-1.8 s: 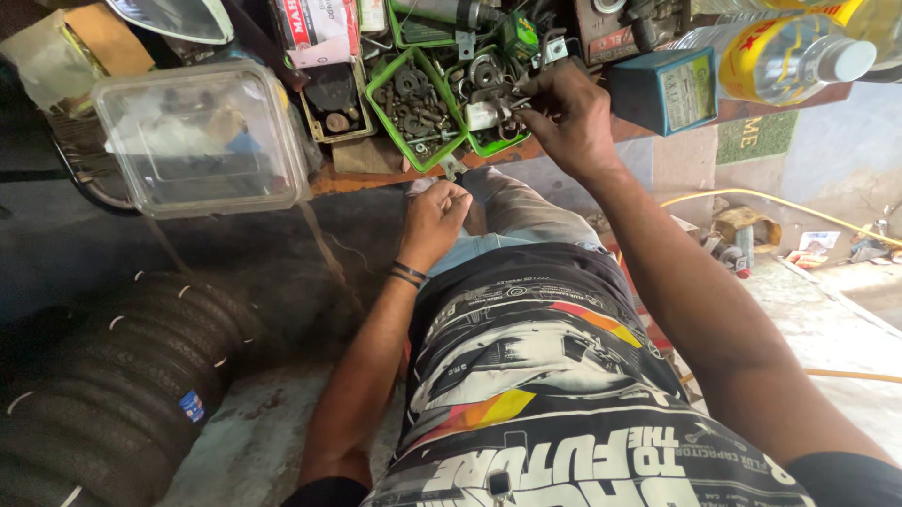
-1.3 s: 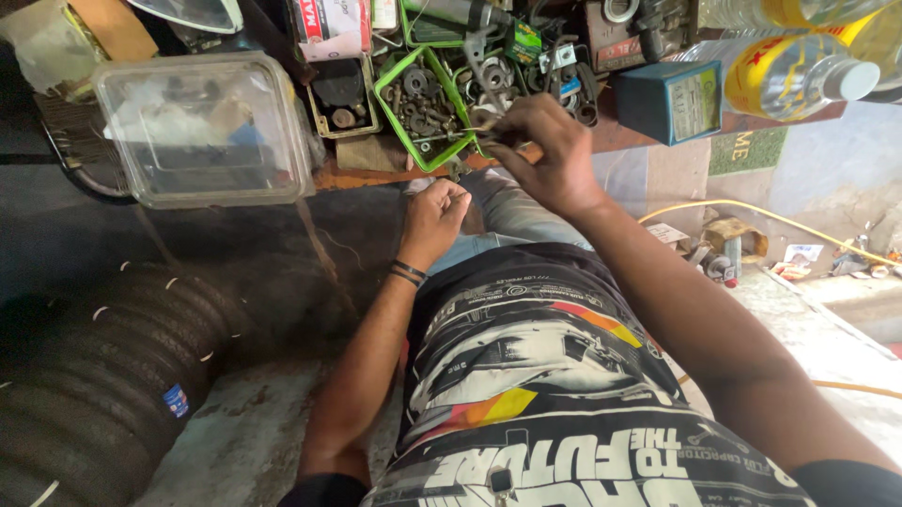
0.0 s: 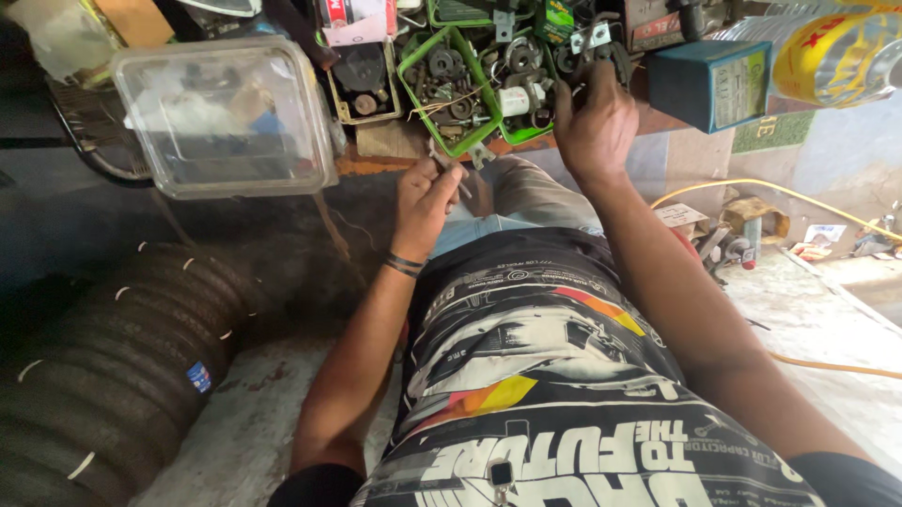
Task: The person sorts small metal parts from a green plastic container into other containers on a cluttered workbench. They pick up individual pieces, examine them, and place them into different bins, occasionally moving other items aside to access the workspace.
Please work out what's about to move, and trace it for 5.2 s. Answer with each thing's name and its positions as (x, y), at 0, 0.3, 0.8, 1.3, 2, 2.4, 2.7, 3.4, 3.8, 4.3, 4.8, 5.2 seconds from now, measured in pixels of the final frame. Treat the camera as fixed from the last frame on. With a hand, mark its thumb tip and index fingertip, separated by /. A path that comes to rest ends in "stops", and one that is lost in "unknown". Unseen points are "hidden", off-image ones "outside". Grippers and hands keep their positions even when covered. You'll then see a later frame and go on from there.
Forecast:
bent metal rod hook: (450, 172) (443, 167) (438, 170) (394, 153) (419, 135) (423, 131) (421, 130) (422, 134) (425, 134) (425, 135) (421, 135) (422, 123)
thin copper wire: (445, 104) (445, 104) (445, 104) (482, 68) hidden hidden hidden hidden hidden hidden hidden hidden
left hand: (456, 166)/(461, 175) (449, 158)/(460, 170) (441, 165)/(448, 176) (402, 153)/(412, 164) (433, 128)/(433, 142) (435, 127)/(432, 148) (434, 122)/(431, 141) (434, 129)/(435, 140) (433, 130)/(433, 144) (436, 128)/(437, 141) (434, 132)/(434, 143) (434, 121)/(431, 135)
right hand: (563, 83)/(582, 80) (569, 84)/(586, 75) (462, 176)/(462, 161) (483, 78)/(491, 72) (436, 95)/(437, 62) (446, 94)/(448, 33) (452, 115)/(444, 72) (449, 116)/(451, 46) (455, 147)/(431, 96) (469, 127)/(470, 44) (457, 171)/(429, 103) (477, 160)/(462, 113)

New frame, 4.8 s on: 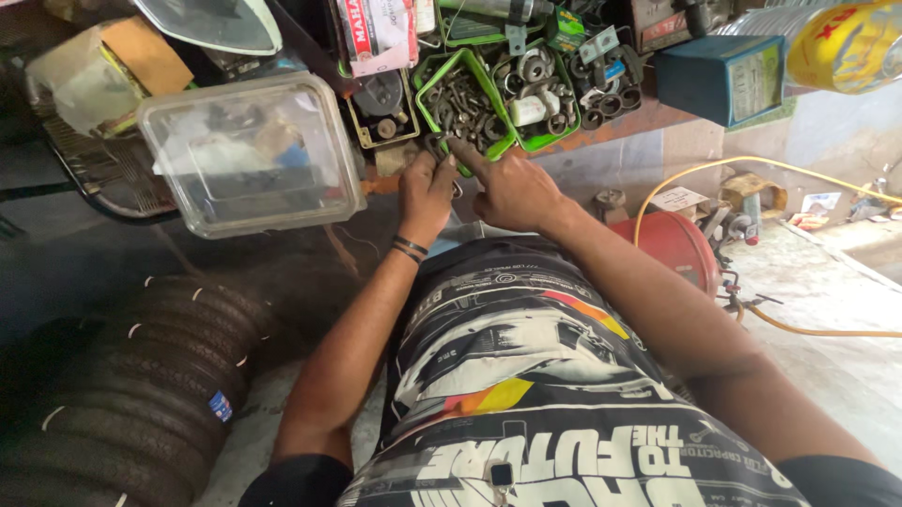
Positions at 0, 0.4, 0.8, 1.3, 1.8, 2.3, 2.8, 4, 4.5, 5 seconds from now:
small white bottle: (531, 108) (531, 108) (531, 108) (531, 108) (549, 100) (571, 90) (564, 83) (524, 76) stops
bent metal rod hook: (443, 161) (445, 150) (433, 143) (436, 152) (438, 157) (441, 160) (442, 161) (473, 178) (476, 187) (490, 186)
left hand: (456, 157)/(456, 167) (457, 147)/(454, 161) (446, 142)/(442, 155) (446, 157)/(443, 169) (450, 164)/(451, 168) (446, 164)/(449, 161) (451, 162)/(455, 160) (482, 188)/(476, 197) (488, 193)/(480, 200) (499, 195)/(497, 200)
right hand: (484, 197)/(453, 133) (505, 186)/(488, 143) (548, 148)/(546, 159) (553, 141)/(571, 123) (535, 120)/(529, 94) (573, 100)/(590, 71) (555, 88)/(575, 63) (537, 109)/(544, 47) (547, 134)/(561, 93) (540, 125)/(546, 91)

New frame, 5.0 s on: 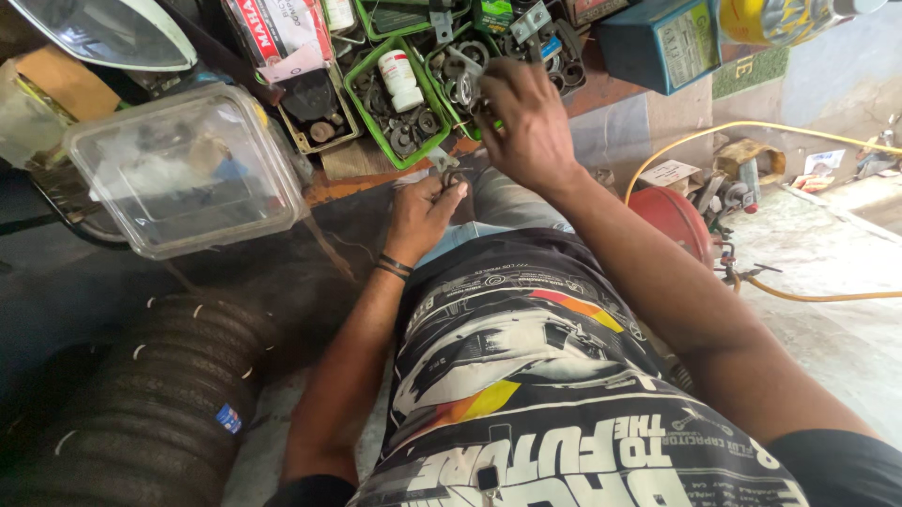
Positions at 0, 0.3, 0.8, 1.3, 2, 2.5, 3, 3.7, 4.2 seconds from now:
green plastic container of metal parts: (465, 82) (465, 82) (465, 82) (465, 82) (465, 82) (465, 82) (465, 82) (512, 101) (452, 156)
blue box with label: (658, 44) (658, 44) (677, 44) (666, 68) (684, 69) stops
small green packet: (492, 13) (492, 13) (492, 13) (492, 13) (492, 13) (498, 40) (405, 115) stops
bent metal rod hook: (451, 180) (455, 181) (458, 173) (454, 178) (460, 168) (443, 180) (447, 187) (413, 180) hidden
left hand: (460, 188)/(460, 193) (467, 183)/(470, 185) (463, 173)/(470, 175) (459, 176)/(465, 178) (464, 178)/(468, 180) (451, 179)/(455, 182) (455, 183)/(449, 198) (418, 179)/(436, 184) (384, 149)/(454, 115)
right hand: (486, 113)/(484, 78) (538, 73)/(570, 18) (561, 72)/(624, 6) (556, 119)/(610, 59) (518, 64)/(536, 17) (507, 53)/(515, 34) (530, 127)/(535, 140) (527, 148)/(509, 157) (500, 230)/(500, 223)

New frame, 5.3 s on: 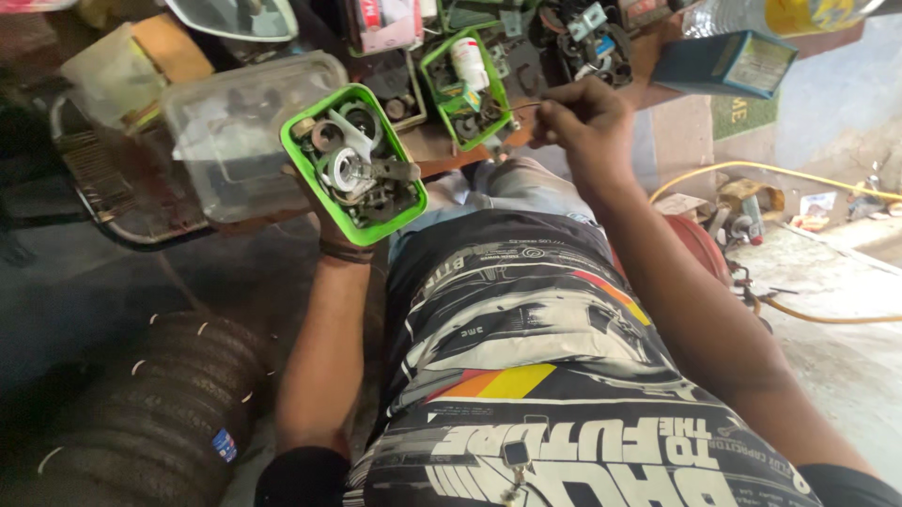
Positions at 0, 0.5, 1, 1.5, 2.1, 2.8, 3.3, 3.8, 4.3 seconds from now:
green plastic container of metal parts: (354, 163) (452, 180) (529, 169) (631, 127) (633, 103) (621, 105) (597, 105) (603, 97) (628, 101)
flat silver metal plate: hidden hidden hidden hidden (618, 116) (560, 180) (552, 167) (570, 175) hidden
left hand: (311, 159)/(383, 119) (404, 153)/(472, 124) (449, 136)/(527, 138) (510, 116)/(579, 103) (505, 97)/(578, 99) (498, 103)/(565, 91) (483, 100)/(548, 84) (490, 79)/(564, 85) (505, 86)/(579, 96)
right hand: (545, 105)/(548, 104) (509, 126)/(512, 97) (509, 217)/(521, 163) (573, 189)/(592, 119) (614, 167)/(624, 94) (597, 195)/(598, 116) (566, 193)/(567, 105) (568, 182)/(584, 120) (565, 204)/(596, 146)

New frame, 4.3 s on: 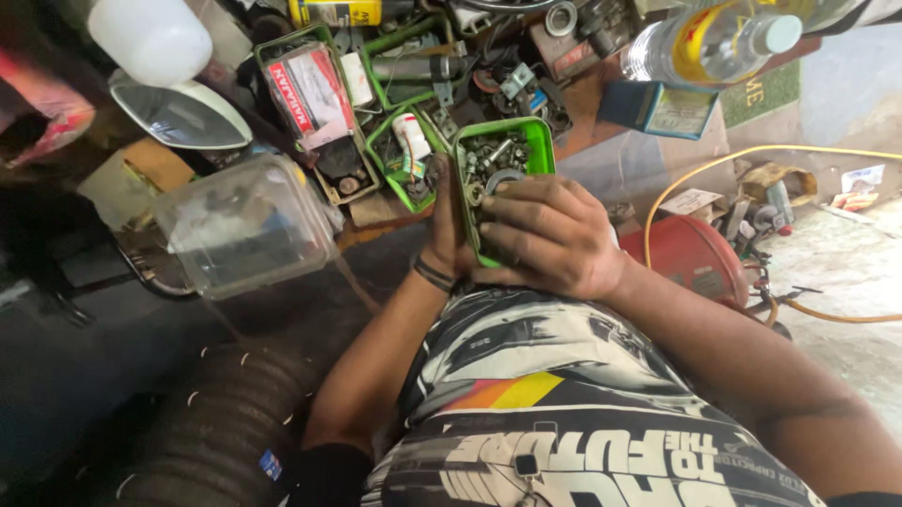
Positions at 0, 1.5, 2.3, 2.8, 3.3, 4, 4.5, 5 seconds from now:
green plastic container of metal parts: (505, 183) (494, 188) (490, 188) (492, 191) (492, 200) (493, 194) (497, 191) (484, 192)
flat silver metal plate: hidden (507, 217) (500, 213) (495, 214) (495, 223) (492, 217) (503, 209) (493, 232)
right hand: (476, 271)/(487, 223) (528, 175)/(538, 165) (508, 221)/(498, 172) (503, 231)/(500, 191) (500, 226)/(493, 189) (501, 231)/(495, 201) (517, 211)/(511, 180) (493, 263)/(476, 185)

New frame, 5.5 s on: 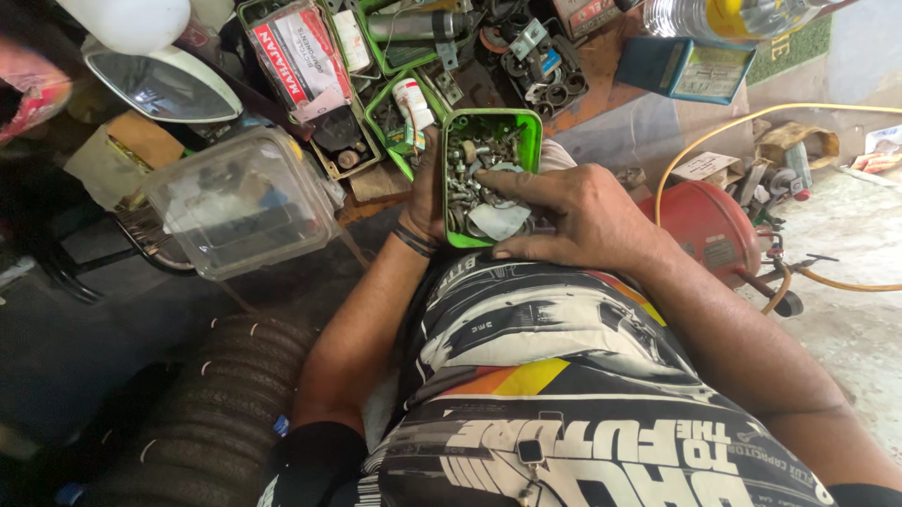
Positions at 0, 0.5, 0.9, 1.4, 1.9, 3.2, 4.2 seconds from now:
green plastic container of metal parts: (492, 177) (496, 175) (491, 172) (510, 158) (507, 146) (490, 138) (492, 137)
flat silver metal plate: (499, 220) (511, 184) (507, 125) (522, 91) (527, 75) (492, 28) (494, 62)
left hand: (429, 126)/(492, 139) (432, 127)/(509, 133) (431, 123)/(507, 124) (452, 118)/(503, 119) (440, 103)/(499, 99) (420, 104)/(499, 98) (413, 115)/(484, 98)
right hand: (504, 259)/(487, 172) (511, 232)/(516, 171) (525, 167)/(532, 124) (509, 196)/(537, 170) (519, 196)/(542, 173) (490, 172)/(533, 164) (506, 240)/(491, 139)

